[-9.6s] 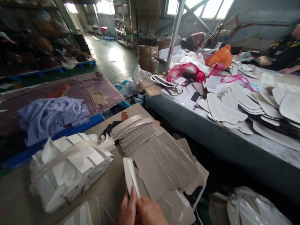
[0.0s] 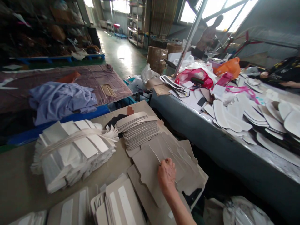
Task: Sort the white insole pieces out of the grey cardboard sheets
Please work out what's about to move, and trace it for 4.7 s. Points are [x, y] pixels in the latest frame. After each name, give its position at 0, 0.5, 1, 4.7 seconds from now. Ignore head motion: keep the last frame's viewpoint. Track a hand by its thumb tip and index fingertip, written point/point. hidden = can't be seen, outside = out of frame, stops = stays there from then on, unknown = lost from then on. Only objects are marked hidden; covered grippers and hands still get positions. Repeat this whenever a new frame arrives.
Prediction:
grey cardboard sheet: hidden hidden [165, 161] [159, 178]
right hand: [163, 166]/[161, 165] [148, 206]/[142, 183] outside/[137, 218] [172, 185]/[166, 179]

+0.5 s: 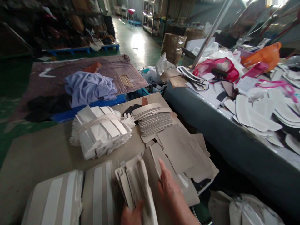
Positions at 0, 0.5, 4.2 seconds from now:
bunch of grey sheets with white strips: hidden [147, 182] [140, 182]
grey cardboard sheet: hidden [179, 150] [172, 163]
right hand: [162, 182]/[157, 164] [158, 197]/[153, 189] [184, 169]/[178, 165]

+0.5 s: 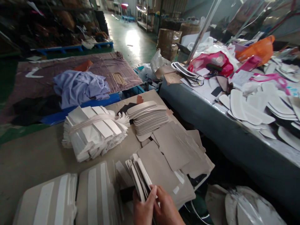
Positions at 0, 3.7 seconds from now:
grey cardboard sheet: [173, 147] [167, 161]
left hand: [152, 186]/[145, 187] [139, 193]/[136, 193]
right hand: [152, 196]/[147, 188] [179, 166]/[173, 162]

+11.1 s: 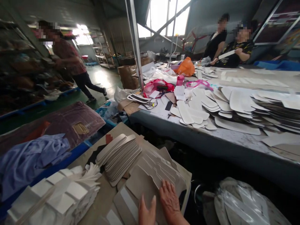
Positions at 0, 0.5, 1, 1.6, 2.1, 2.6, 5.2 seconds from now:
bunch of grey sheets with white strips: [143, 186] [143, 186] [139, 197] [137, 191] [134, 193] [136, 192] [132, 202]
right hand: [162, 192]/[159, 188] [152, 206]/[149, 194] [165, 190]/[165, 180] [159, 194]/[156, 188] [161, 195]/[158, 189] [162, 192]/[161, 179] [159, 186]/[161, 178]

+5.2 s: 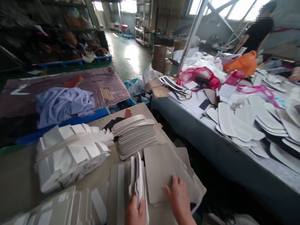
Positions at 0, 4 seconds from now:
right hand: [170, 185]/[173, 177] [184, 190]/[186, 180]

